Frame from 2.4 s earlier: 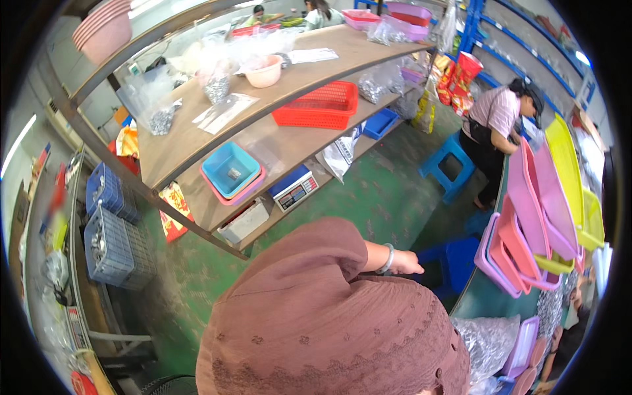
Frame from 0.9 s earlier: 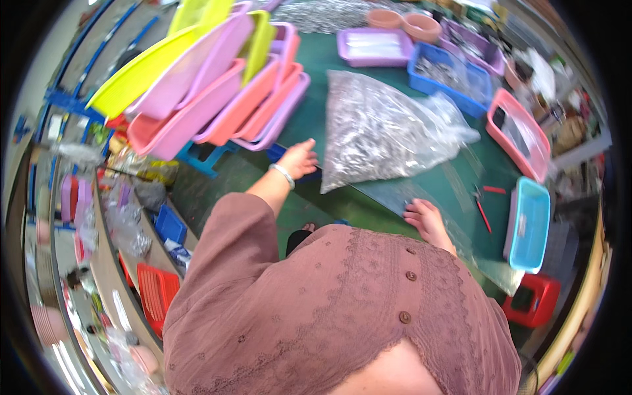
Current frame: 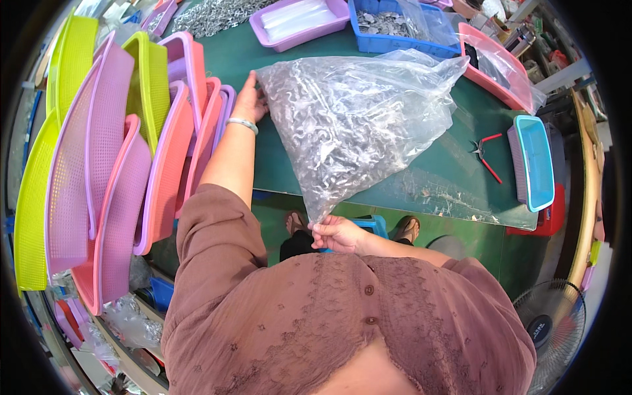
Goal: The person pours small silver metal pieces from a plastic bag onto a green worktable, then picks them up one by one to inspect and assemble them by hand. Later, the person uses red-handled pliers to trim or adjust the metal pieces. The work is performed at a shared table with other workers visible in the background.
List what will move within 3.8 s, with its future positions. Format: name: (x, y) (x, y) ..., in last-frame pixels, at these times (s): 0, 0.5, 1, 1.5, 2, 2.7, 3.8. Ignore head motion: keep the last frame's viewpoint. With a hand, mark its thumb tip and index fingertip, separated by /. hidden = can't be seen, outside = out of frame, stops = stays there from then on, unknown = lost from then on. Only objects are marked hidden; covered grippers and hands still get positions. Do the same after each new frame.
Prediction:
large clear plastic bag: (351, 118) (356, 119) (395, 103) (387, 113) (426, 70) (441, 56) (441, 44)
pile of silver metal pieces: (331, 133) (336, 127) (397, 109) (389, 122) (435, 89) (469, 75) (443, 86)
left hand: (253, 72)/(266, 76) (267, 56)/(281, 56) (379, 27)/(377, 30) (352, 24)/(352, 42) outside unknown
right hand: (316, 227)/(312, 227) (324, 211)/(324, 212) (466, 167)/(446, 175) (434, 196)/(428, 213) (561, 132)/(559, 154) unknown

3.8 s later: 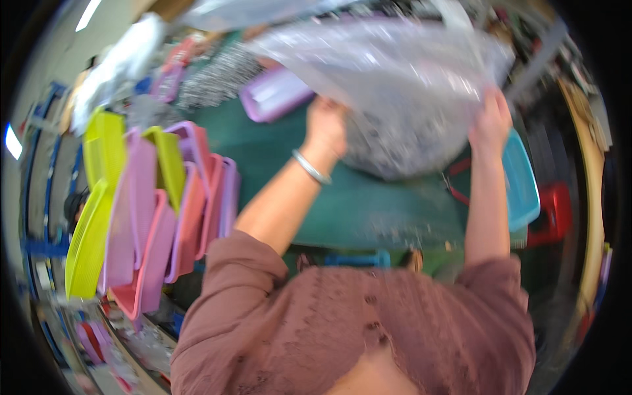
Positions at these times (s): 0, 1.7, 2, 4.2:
large clear plastic bag: (400, 89) (437, 124) (441, 122) (355, 129)
pile of silver metal pieces: (400, 133) (405, 154) (406, 156) (332, 249)
left hand: (349, 103)/(349, 91) (354, 165)/(355, 166) (355, 166)/(356, 168) (305, 171)/(319, 146)
right hand: (487, 90)/(482, 85) (519, 115)/(519, 114) (521, 103)/(517, 102) unknown

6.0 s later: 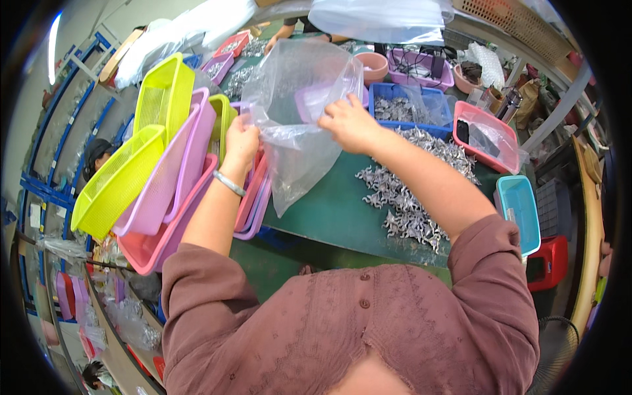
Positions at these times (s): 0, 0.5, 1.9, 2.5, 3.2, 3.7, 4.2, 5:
large clear plastic bag: (299, 114) (300, 105) (331, 109) stops
stack of flat clear bags: (377, 20) (377, 20) (375, 8) (374, 6) (369, 11) (371, 13) (369, 7) (364, 9)
left hand: (257, 129)/(254, 116) (289, 119)/(301, 112) outside outside outside outside outside outside
right hand: (337, 134)/(325, 122) (324, 158)/(314, 148) (379, 14)/outside (368, 11)/(370, 3) (382, 23)/(381, 14) (376, 23)/(370, 3) (359, 13)/(363, 4) (369, 21)/(368, 3)

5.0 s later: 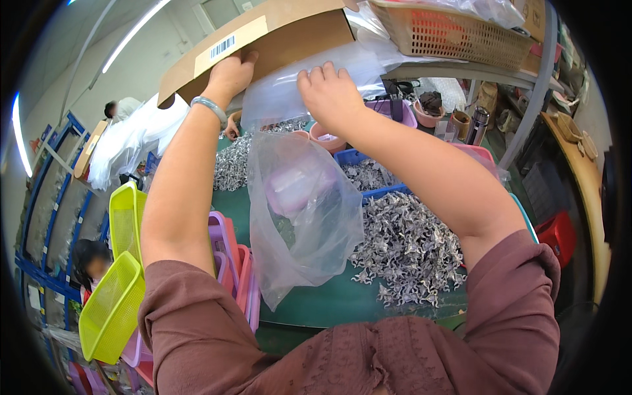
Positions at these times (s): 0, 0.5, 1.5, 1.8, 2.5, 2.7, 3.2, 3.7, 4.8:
large clear plastic bag: (301, 212) (301, 212) (301, 212) (301, 212) (301, 212) (301, 212) (324, 255) (270, 190) (285, 230)
flat cardboard box with barcode: (257, 44) (255, 42) (245, 49) (241, 55) (209, 85) stops
stack of flat clear bags: (308, 87) (319, 79) (325, 73) (319, 80) (309, 83) stops
left hand: (256, 52)/(242, 44) (274, 81)/(260, 59) (274, 61)/(269, 63) (284, 72)/(276, 62) (291, 304)/(288, 298) (301, 316)/(295, 310) (313, 307)/(284, 285) (202, 300)/(180, 282) (291, 292)/(288, 253)
right hand: (316, 100)/(311, 77) (310, 99)/(298, 80) (308, 94)/(299, 67) (330, 123)/(309, 85) (438, 271)/(433, 253) (423, 297)/(416, 273) (359, 302)/(340, 283) (240, 257)/(241, 256) (309, 270)/(304, 273)

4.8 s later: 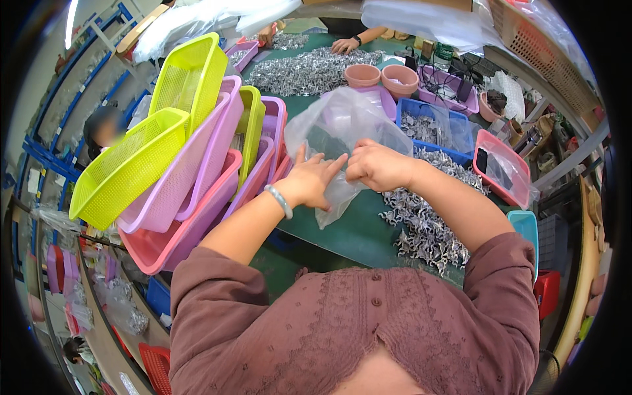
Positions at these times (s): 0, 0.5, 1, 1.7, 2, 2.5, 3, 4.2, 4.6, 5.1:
large clear plastic bag: (344, 138) (348, 167) (342, 184) (344, 159) (345, 157) (354, 144) (352, 133) (347, 167) (352, 166) (335, 180)
left hand: (327, 201)/(340, 160) (325, 189)/(334, 187) (317, 197)/(325, 193) (314, 146)/(303, 113) (299, 144)/(308, 131) (301, 137)/(312, 130) (308, 150)/(304, 127) (304, 190)/(306, 184) (313, 192)/(316, 186) (310, 176)/(303, 152)
right hand: (360, 180)/(354, 182) (365, 148)/(366, 99) (371, 125)/(367, 124) (338, 101)/(330, 108) (353, 108)/(355, 99) (383, 133)/(379, 111) (382, 116)/(371, 105) (400, 119)/(400, 114) (342, 203)/(331, 185) (334, 207)/(334, 202)

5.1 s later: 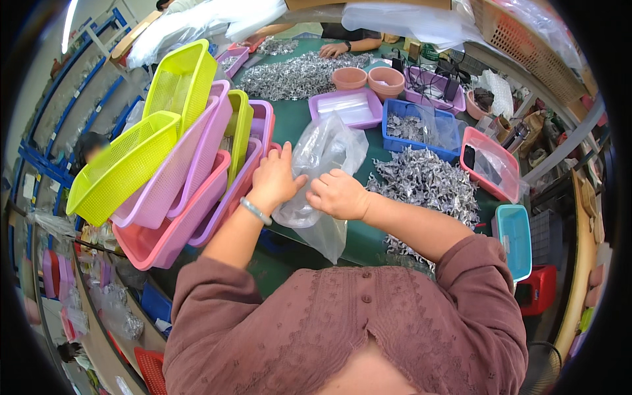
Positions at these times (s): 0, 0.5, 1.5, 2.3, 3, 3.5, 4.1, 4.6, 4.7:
large clear plastic bag: (321, 178) (325, 158) (330, 154) (325, 156) (316, 150) (315, 145) stops
left hand: (298, 175)/(290, 152) (267, 136)/(266, 133) (320, 159)/(325, 149) (310, 187)/(319, 165) (295, 186)/(303, 165) (331, 192)/(338, 165) (348, 231)/(357, 211) (330, 209)/(333, 192) (332, 215)/(337, 200)
right hand: (320, 204)/(320, 200) (366, 191)/(361, 182) (336, 181)/(332, 169) (325, 165)/(332, 119) (327, 151)/(311, 139) (455, 182)/(458, 187) (426, 209)/(431, 194) (455, 191)/(456, 191) (458, 192)/(457, 194)

